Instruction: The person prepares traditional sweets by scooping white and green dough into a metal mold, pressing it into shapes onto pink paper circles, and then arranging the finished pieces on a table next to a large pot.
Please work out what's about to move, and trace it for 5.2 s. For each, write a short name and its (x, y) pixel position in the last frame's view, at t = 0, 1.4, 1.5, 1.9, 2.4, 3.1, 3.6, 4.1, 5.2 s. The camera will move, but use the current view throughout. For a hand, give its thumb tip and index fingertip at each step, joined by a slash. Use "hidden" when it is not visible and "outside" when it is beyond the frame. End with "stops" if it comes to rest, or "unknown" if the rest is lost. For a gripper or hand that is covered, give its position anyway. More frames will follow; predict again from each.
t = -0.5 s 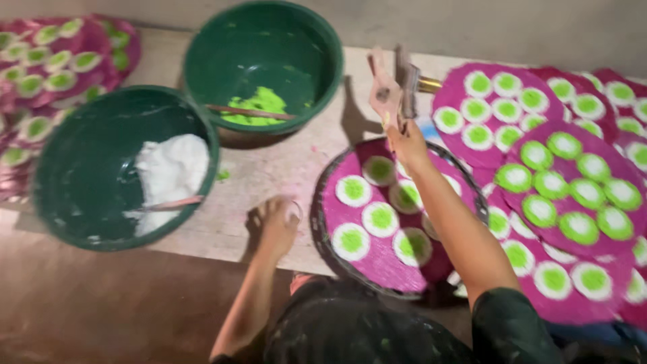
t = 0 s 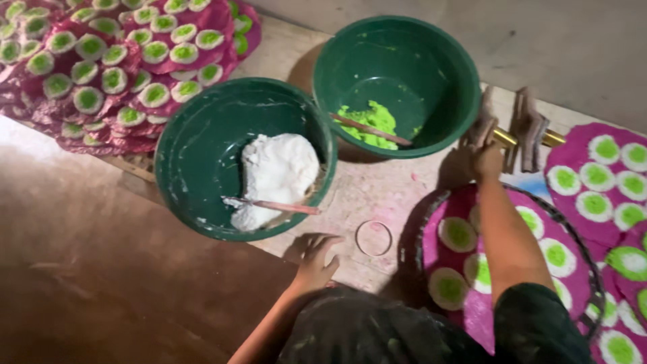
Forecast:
brass press mold with wooden handles: (489, 128) (469, 144) stops
thin pale shaping ring: (374, 239) (425, 275) (437, 282) outside (531, 348) outside outside outside outside
round woven tray with pink sheet of sweets: (508, 265) (508, 265) (508, 265) (485, 285) (507, 211) (481, 283) (467, 266) stops
left hand: (336, 258)/(339, 241) (329, 208)/(331, 191) (331, 214)/(335, 198) (415, 270)/(422, 265) (419, 227)/(425, 210) (415, 275)/(421, 265) (386, 258)/(379, 235) (411, 284)/(412, 258) outside
right hand: (468, 138)/(492, 138) (451, 275)/(456, 262) (465, 283)/(470, 270) outside outside outside outside outside outside

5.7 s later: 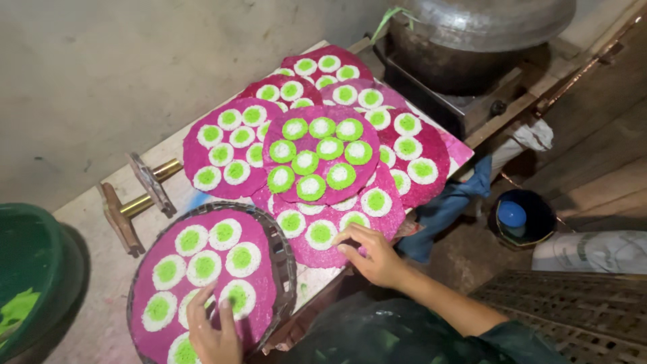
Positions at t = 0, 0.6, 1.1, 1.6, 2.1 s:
thin pale shaping ring: (349, 244) (411, 189) (474, 145) (489, 115) (464, 123)
left hand: (223, 300)/(214, 287) (355, 218)/(350, 202) (644, 54)/outside (384, 184)/(367, 172) (398, 182)/(379, 170)
right hand: (341, 249)/(337, 243) (405, 196)/(402, 193) (473, 148)/(467, 147) (485, 118)/(479, 117) (462, 131)/(458, 131)

